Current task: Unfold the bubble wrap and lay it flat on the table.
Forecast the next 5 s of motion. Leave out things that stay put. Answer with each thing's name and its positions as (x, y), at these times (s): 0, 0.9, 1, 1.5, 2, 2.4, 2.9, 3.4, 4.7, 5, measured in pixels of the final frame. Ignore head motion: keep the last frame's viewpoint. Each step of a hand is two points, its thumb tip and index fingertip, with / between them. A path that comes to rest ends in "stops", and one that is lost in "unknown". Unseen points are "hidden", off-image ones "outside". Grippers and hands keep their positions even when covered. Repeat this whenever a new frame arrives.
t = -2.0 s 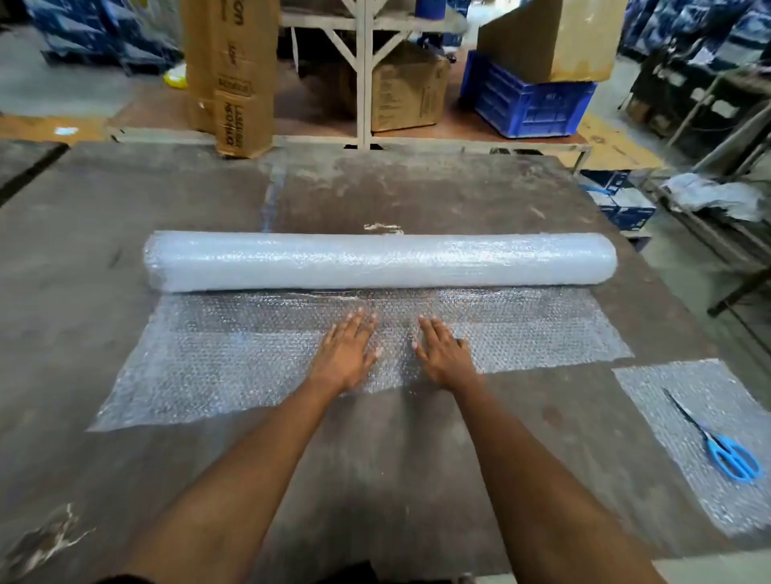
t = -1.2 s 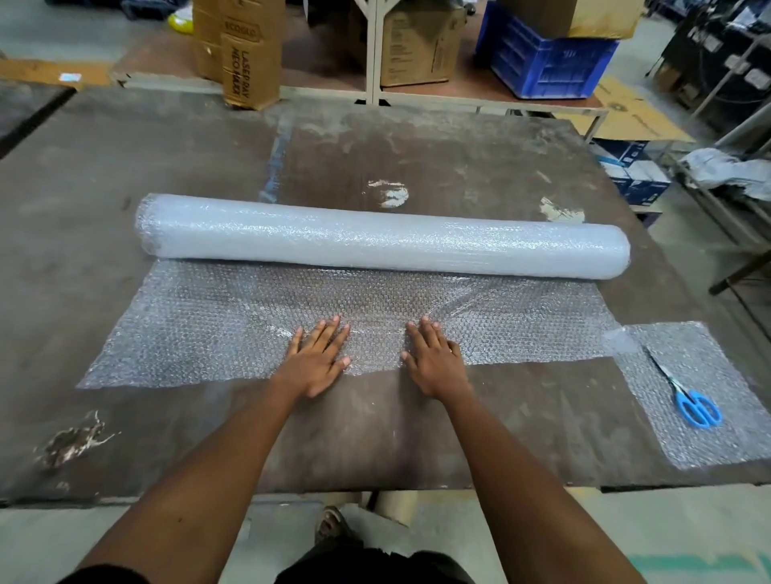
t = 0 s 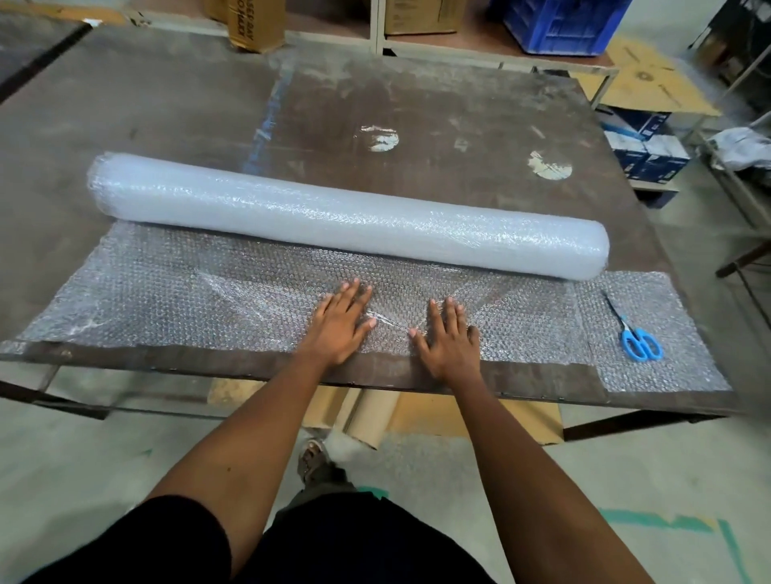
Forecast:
bubble wrap roll with loose sheet: (337, 263) (344, 268) (343, 267) (354, 264) (385, 254) (380, 246) (387, 232) (387, 219) (388, 206) (389, 196)
left hand: (373, 319)/(367, 286) (429, 332)/(420, 295) (449, 330)/(441, 292) (494, 295)/(487, 272) (495, 299)/(483, 255) (485, 263)/(472, 243) (491, 265)/(461, 230) (472, 236)/(461, 225) (466, 216)/(456, 201) (461, 212)/(441, 187)
right hand: (416, 330)/(437, 301) (461, 329)/(479, 305) (474, 326)/(494, 303) (508, 288)/(517, 277) (499, 289)/(517, 268) (500, 262)/(513, 250) (497, 246)/(509, 231) (492, 237)/(506, 222) (472, 205)/(479, 184) (472, 189)/(481, 163)

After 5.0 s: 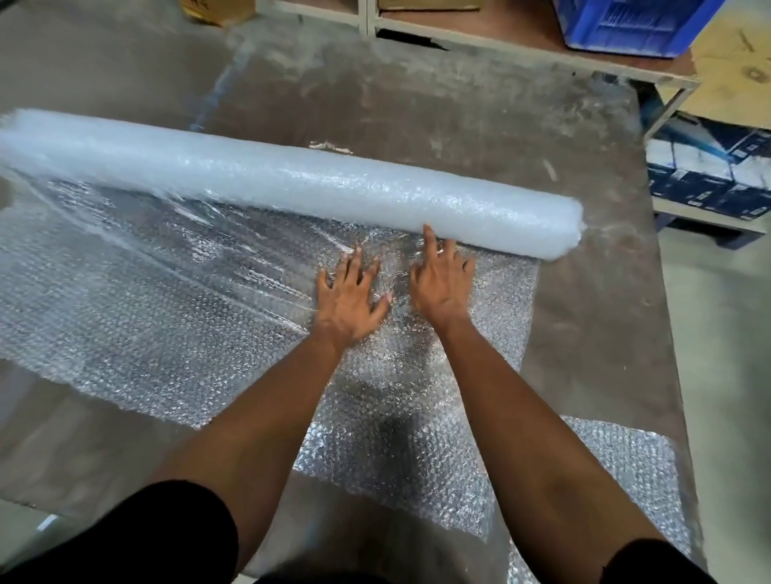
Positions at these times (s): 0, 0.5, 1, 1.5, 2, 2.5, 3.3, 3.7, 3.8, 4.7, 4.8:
bubble wrap roll with loose sheet: (289, 263) (296, 259) (304, 244) (310, 244) (286, 243) (237, 245) (236, 222) (240, 215) (241, 216) (248, 205) (245, 206)
left hand: (390, 293)/(372, 252) (380, 262)/(367, 229) (378, 260)/(361, 230) (337, 270)/(315, 237) (168, 208)/(157, 181) (108, 203)/(112, 183) (118, 218)/(87, 167) (116, 228)/(113, 172) (117, 207)/(110, 171) (158, 160)/(128, 112) (158, 160)/(132, 119)
right hand: (413, 262)/(432, 226) (411, 244)/(429, 218) (400, 215)/(427, 181) (340, 252)/(352, 221) (217, 220)/(230, 184) (137, 173)/(158, 165) (158, 193)/(152, 165) (149, 189)/(143, 133) (147, 193)/(146, 136) (119, 186)/(161, 162) (126, 186)/(162, 161)

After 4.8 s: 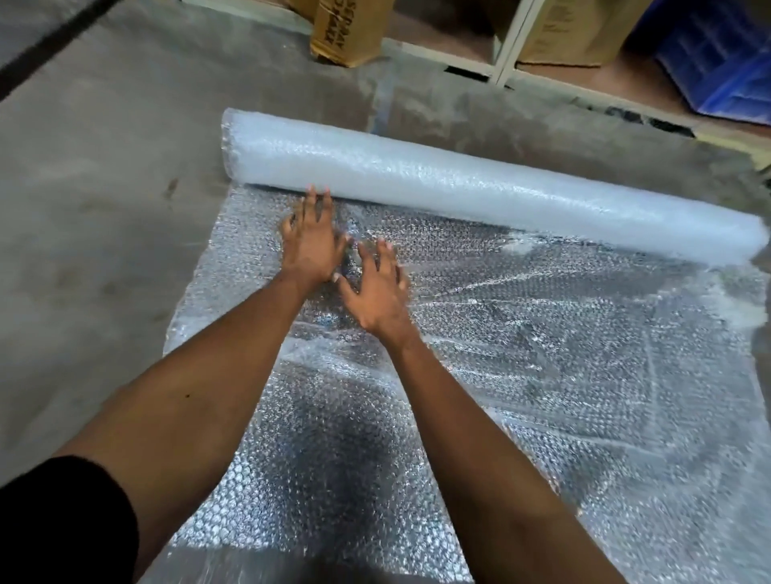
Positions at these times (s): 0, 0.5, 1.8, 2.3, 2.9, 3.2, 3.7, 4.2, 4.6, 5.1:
bubble wrap roll with loose sheet: (470, 295) (487, 327) (532, 384) (552, 410) (527, 458) (513, 476) (518, 459) (529, 421) (516, 381) (482, 341)
left hand: (348, 236)/(322, 190) (432, 357)/(425, 312) (457, 513)/(395, 429) (436, 559)/(355, 501) outside/(302, 543) outside/(299, 552) outside/(359, 524) (434, 504)/(379, 446) (420, 376)/(402, 327) (433, 281)/(430, 231)
right hand: (337, 274)/(364, 241) (445, 352)/(476, 329) (462, 431)/(473, 385) (480, 514)/(488, 460) outside/(566, 550) outside/(571, 582) outside/(562, 543) (529, 502)/(551, 450) (517, 390)/(538, 348) (499, 302)/(521, 267)

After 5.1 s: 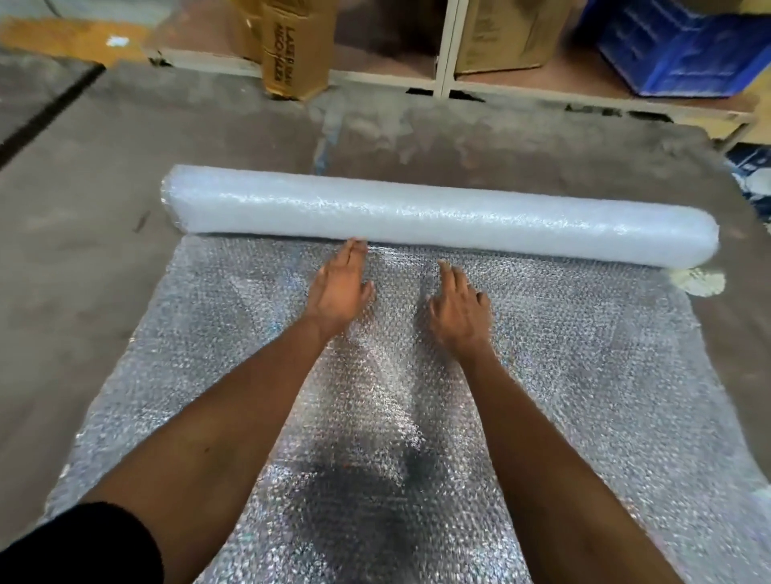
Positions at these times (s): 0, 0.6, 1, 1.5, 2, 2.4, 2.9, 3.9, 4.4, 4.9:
bubble wrap roll with loose sheet: (422, 331) (417, 310) (422, 296) (426, 294) (432, 309) (418, 316) (413, 315) (408, 331) (467, 341) (459, 337)
small bubble wrap piece: (759, 530) (759, 530) (759, 530) (759, 530) (759, 530) (759, 530) (759, 530) (759, 530) outside (728, 509)
left hand: (369, 280)/(360, 234) (325, 214)/(350, 168) (326, 207)/(352, 155) (342, 211)/(353, 157) (400, 368)/(381, 325) (386, 447)/(361, 398) (390, 525)/(349, 463) outside/(583, 561) outside outside
right hand: (435, 292)/(452, 257) (474, 230)/(468, 181) (463, 216)/(464, 168) (467, 222)/(464, 171) (445, 350)/(467, 326) (455, 450)/(478, 410) (462, 526)/(487, 471) outside/(657, 573) outside outside

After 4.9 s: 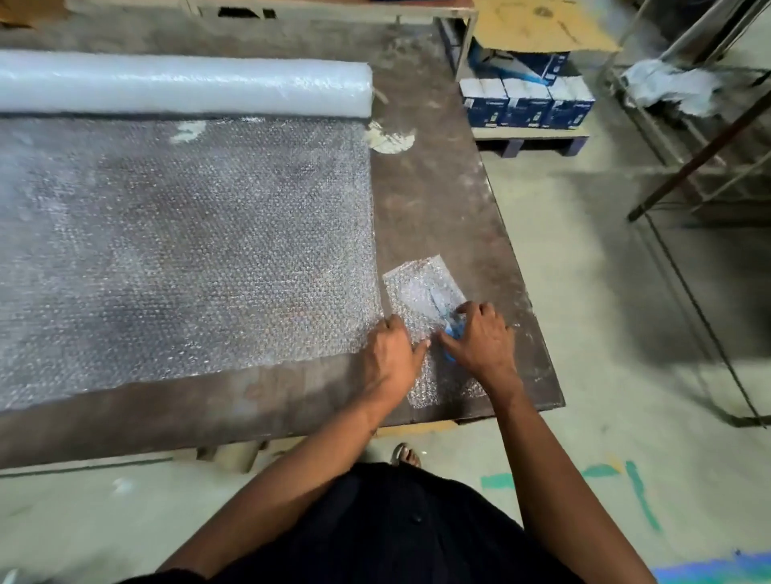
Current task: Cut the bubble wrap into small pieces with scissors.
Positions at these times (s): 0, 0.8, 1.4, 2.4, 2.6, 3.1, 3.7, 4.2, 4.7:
small bubble wrap piece: (431, 315) (451, 321) (454, 318) (331, 286) (324, 291) (317, 299) (312, 303) stops
blue-handled scissors: (452, 323) (452, 323) (468, 313) (337, 287) (337, 285) (337, 288) (347, 281) (332, 275) (293, 268)
left hand: (423, 342)/(400, 334) (423, 340)/(415, 340) (418, 317)/(412, 306) (287, 281)/(286, 287) (272, 287)/(273, 291) (260, 296)/(260, 286) (257, 305)/(234, 272) (297, 297)/(276, 268) (282, 255)/(292, 261)
right hand: (435, 331)/(462, 316) (490, 318)/(484, 305) (453, 325)/(468, 318) (326, 302)/(338, 274) (329, 301)/(342, 269) (331, 298)/(341, 264) (341, 293)/(343, 259) (326, 293)/(326, 263) (306, 277)/(305, 262)

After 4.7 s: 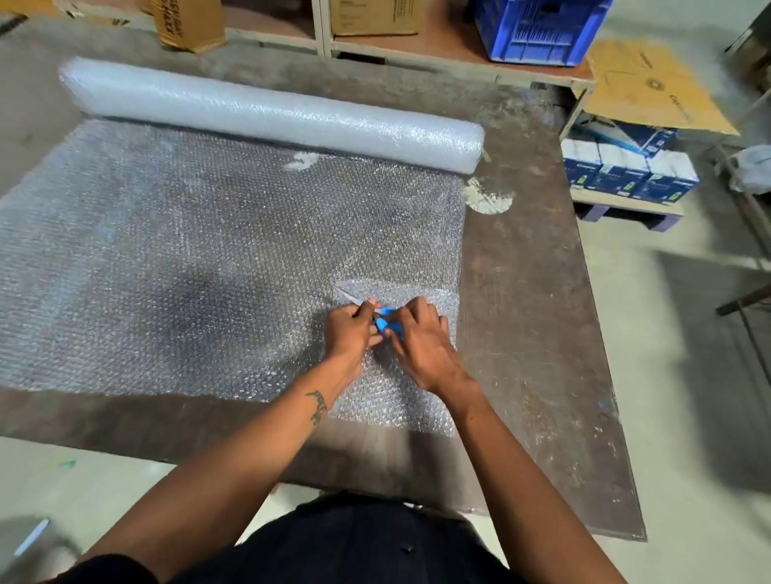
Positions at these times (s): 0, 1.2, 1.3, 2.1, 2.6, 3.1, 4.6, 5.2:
small bubble wrap piece: (390, 356) (393, 357) (392, 356) (411, 348) (417, 345) stops
blue-handled scissors: (378, 315) (474, 300) (479, 290) (506, 294) (488, 291) (486, 295) (468, 287) (461, 290)
left hand: (372, 302)/(380, 309) (460, 308)/(448, 300) (463, 305)/(448, 299) (458, 297)/(449, 302) (460, 297)/(451, 301) (461, 297)/(452, 300) (454, 299)/(451, 302) (454, 303)/(451, 306)
right hand: (392, 330)/(393, 313) (478, 303)/(481, 309) (479, 292)/(482, 301) (503, 292)/(521, 309) (484, 289)/(504, 307) (486, 295)/(496, 309) (466, 285)/(481, 303) (462, 291)/(472, 305)

